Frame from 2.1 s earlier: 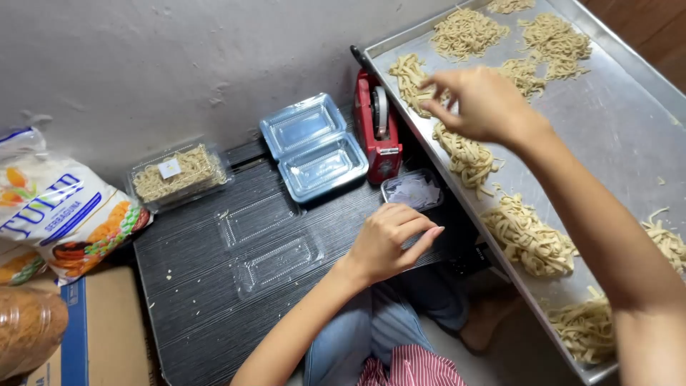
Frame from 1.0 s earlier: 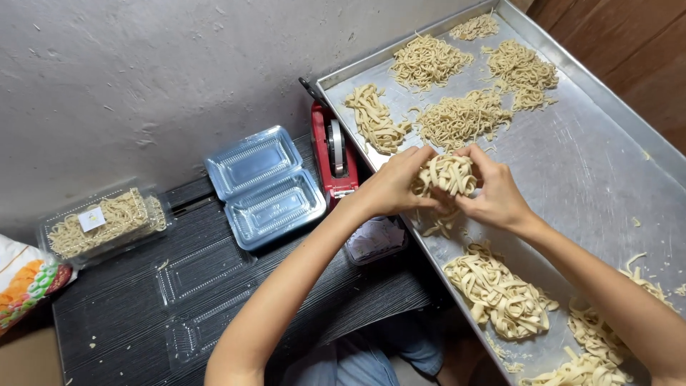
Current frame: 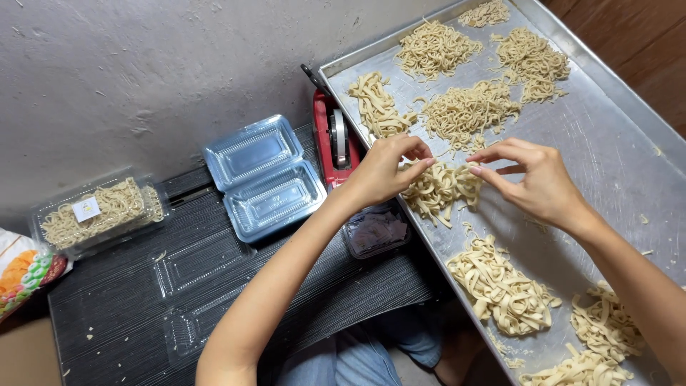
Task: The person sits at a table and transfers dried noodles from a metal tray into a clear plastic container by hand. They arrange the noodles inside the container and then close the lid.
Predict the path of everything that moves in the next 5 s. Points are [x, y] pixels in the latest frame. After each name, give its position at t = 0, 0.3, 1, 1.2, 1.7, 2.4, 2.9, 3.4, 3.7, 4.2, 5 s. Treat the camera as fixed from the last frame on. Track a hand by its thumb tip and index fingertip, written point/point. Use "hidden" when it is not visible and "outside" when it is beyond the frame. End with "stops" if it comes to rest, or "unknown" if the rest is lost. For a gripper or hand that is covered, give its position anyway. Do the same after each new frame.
clear plastic clamshell container: [206, 289] [206, 289] [206, 289] [206, 289] [247, 285] [297, 316] [302, 288] [297, 257] [297, 260] stops
pile of wide noodles: [442, 188] [449, 186] [402, 205] [402, 205] [402, 205] [402, 205] [402, 205] [402, 205] [402, 205] [402, 205] [447, 189]
long wide noodle strand: hidden [476, 160] [270, 288] [219, 306] [291, 271] stops
left hand: [434, 163]/[429, 163] [448, 187]/[449, 159] [249, 305]/[259, 296] [208, 320]/[216, 311] [277, 348]/[267, 331] outside/[301, 372] [303, 345]/[292, 333] [303, 301]/[295, 282] [306, 307]/[298, 284] [312, 317]/[302, 292] [439, 192]/[437, 150]
right hand: [473, 174]/[471, 162] [478, 169]/[478, 159] [292, 286]/[280, 283] [246, 299]/[239, 301] [312, 310]/[294, 299] [315, 274]/[305, 240] [308, 230]/[309, 224] [317, 195]/[309, 183] [323, 197]/[312, 181] [395, 164]/[388, 157] [465, 152]/[465, 144]

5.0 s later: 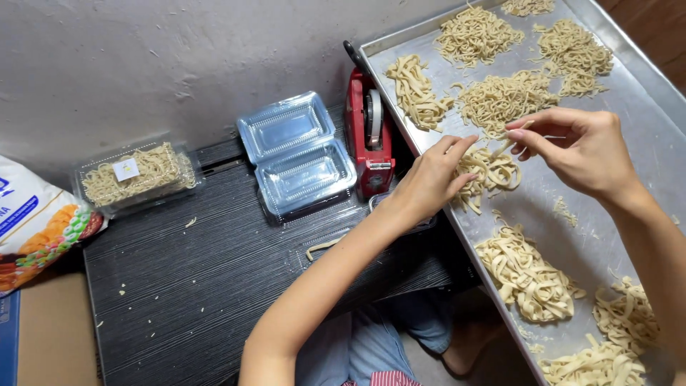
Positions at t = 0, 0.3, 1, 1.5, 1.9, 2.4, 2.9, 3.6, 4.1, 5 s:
pile of wide noodles: [485, 174] [458, 176] stops
wide noodle strand: [514, 134] [498, 137] [326, 242] [343, 236] hidden hidden hidden hidden hidden hidden
wide noodle strand: hidden hidden hidden hidden [475, 158] [470, 154] [368, 227] [343, 243] hidden hidden
wide noodle strand: hidden hidden hidden hidden hidden hidden hidden hidden [505, 133] [339, 244]
left hand: [474, 177]/[477, 135] [505, 169]/[494, 115] [311, 252]/[315, 249] [328, 251]/[327, 244] [351, 244]/[351, 237] [374, 229]/[376, 215] [347, 240]/[350, 235] [328, 263]/[323, 258] [326, 257]/[323, 251] [325, 257]/[331, 231]
right hand: [510, 137]/[509, 129] [511, 146]/[502, 130] [345, 240]/[338, 238] [461, 177]/[459, 139] [482, 162]/[473, 148] [466, 152]/[468, 129] [367, 212]/[362, 201] [469, 190]/[464, 157] [523, 127]/[522, 120] [378, 213]/[368, 211]

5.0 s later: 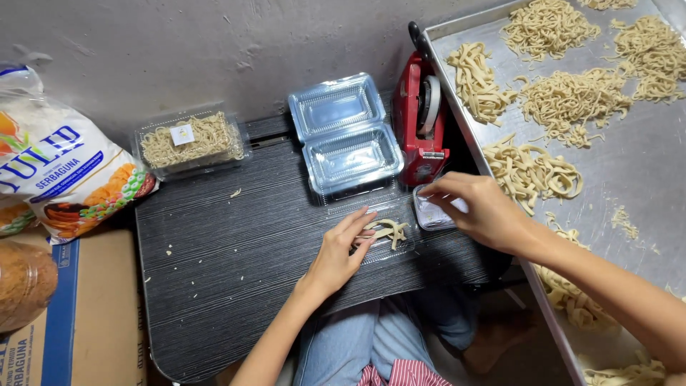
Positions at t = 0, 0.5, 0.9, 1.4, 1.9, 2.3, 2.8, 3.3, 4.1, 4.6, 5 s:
wide noodle strand: hidden hidden [604, 170] [629, 160] [510, 207] [390, 226] hidden hidden hidden hidden hidden
wide noodle strand: hidden hidden hidden hidden hidden hidden hidden [567, 155] [389, 222] [384, 227] [379, 230]
left hand: [368, 240]/[377, 215] [374, 240]/[380, 231] [377, 240]/[381, 232] [405, 226]/[411, 218] [443, 232]/[444, 181] [401, 236]/[397, 234] [416, 226]/[420, 205] [442, 215]/[444, 213] [380, 227]/[384, 228] [379, 232]/[380, 230] [367, 246]/[367, 241]
right hand: [432, 201]/[422, 198] [548, 196]/[547, 158] [608, 151]/[623, 125] [641, 128]/[648, 113] [551, 190]/[534, 172] [424, 219]/[416, 214] [530, 181]/[525, 153] [576, 163]/[576, 145] [396, 233]/[396, 228] [377, 240]/[395, 241] [394, 240]/[402, 241]

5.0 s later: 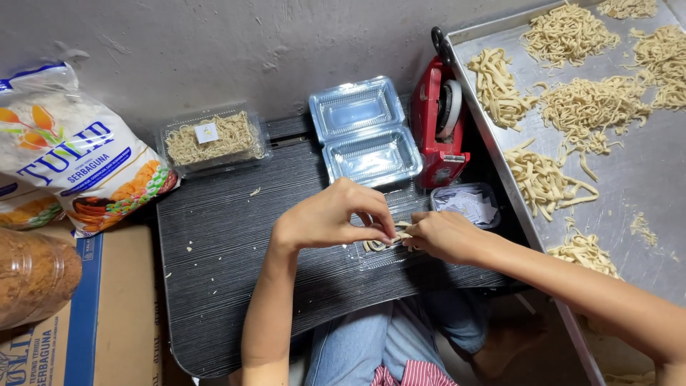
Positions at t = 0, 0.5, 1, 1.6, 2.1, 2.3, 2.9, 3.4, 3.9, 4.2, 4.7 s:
wide noodle strand: hidden hidden hidden [561, 189] [565, 178] [482, 203] [411, 222] hidden hidden hidden hidden
few wide noodle strands: hidden hidden hidden hidden hidden hidden hidden hidden [562, 203] [584, 186] [453, 225]
left hand: [395, 245]/[395, 241] [379, 259]/[384, 257] [409, 238]/[412, 222] [448, 231]/[455, 223] [456, 223]/[463, 201] [471, 235]/[469, 189] [378, 244]/[377, 235] [353, 228]/[364, 239] [385, 255]/[367, 253] [396, 256]/[385, 244] [445, 242]/[457, 216]
right hand: [412, 241]/[420, 243] [411, 246]/[417, 248] [451, 212]/[448, 207] [560, 189]/[560, 186] [588, 164]/[581, 157] [502, 193]/[498, 188] [434, 216]/[431, 211] [520, 182]/[512, 172] [560, 212]/[560, 188] [598, 181]/[593, 169] [470, 218]/[456, 209]

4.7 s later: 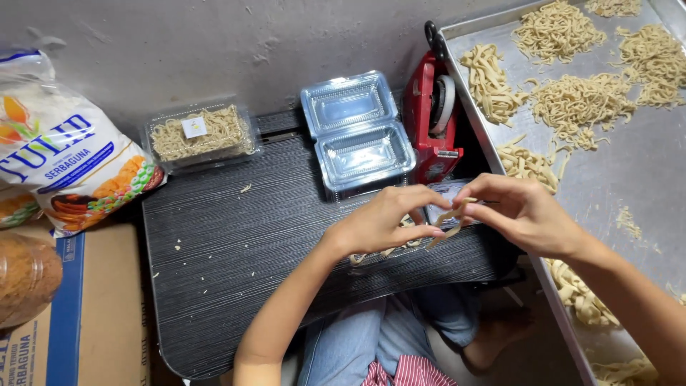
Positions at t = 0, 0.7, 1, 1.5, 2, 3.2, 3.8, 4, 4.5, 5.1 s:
few wide noodle strands: [450, 220] [388, 233] hidden hidden hidden hidden hidden hidden hidden hidden
small bunch of wide noodles: hidden hidden hidden hidden hidden [429, 207] [395, 217] [393, 221] [390, 232] hidden
left hand: [442, 237]/[454, 210] [369, 256]/[373, 250] [367, 254]/[373, 248] [363, 247]/[361, 253] [379, 253]/[374, 244] [426, 218]/[431, 186] [384, 216]/[394, 211] [382, 220]/[392, 215] [384, 230]/[389, 226] [359, 237]/[371, 239]
right hand: [467, 212]/[453, 203] [400, 238]/[397, 237] [414, 232]/[407, 228] [594, 154]/[590, 140] [543, 159]/[562, 151] [436, 218]/[433, 197] [402, 221]/[400, 211] [404, 218]/[398, 214] [400, 235]/[398, 232] [535, 163]/[536, 157]

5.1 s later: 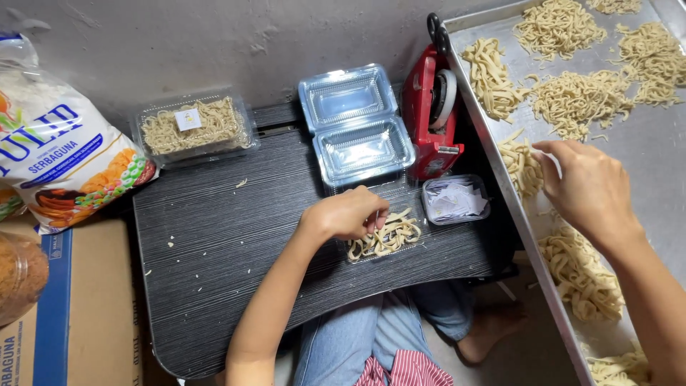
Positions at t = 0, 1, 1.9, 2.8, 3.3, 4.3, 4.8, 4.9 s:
small bunch of wide noodles: hidden [548, 172] [591, 120] [398, 192] [398, 187] [390, 222] [405, 217] [400, 223]
left hand: [359, 230]/[372, 232] [378, 245]/[381, 226] [422, 206]/[422, 188] [389, 178]/[395, 180] [395, 179]/[398, 182] [376, 243]/[370, 236] [396, 227]/[394, 225] [386, 227]/[384, 226]
right hand: [536, 156]/[537, 150] [539, 181]/[542, 167] [624, 100]/[618, 82] [398, 212]/[395, 212] [399, 200]/[400, 196] [402, 222]/[401, 221] [417, 205]/[408, 197] [421, 199]/[412, 191]

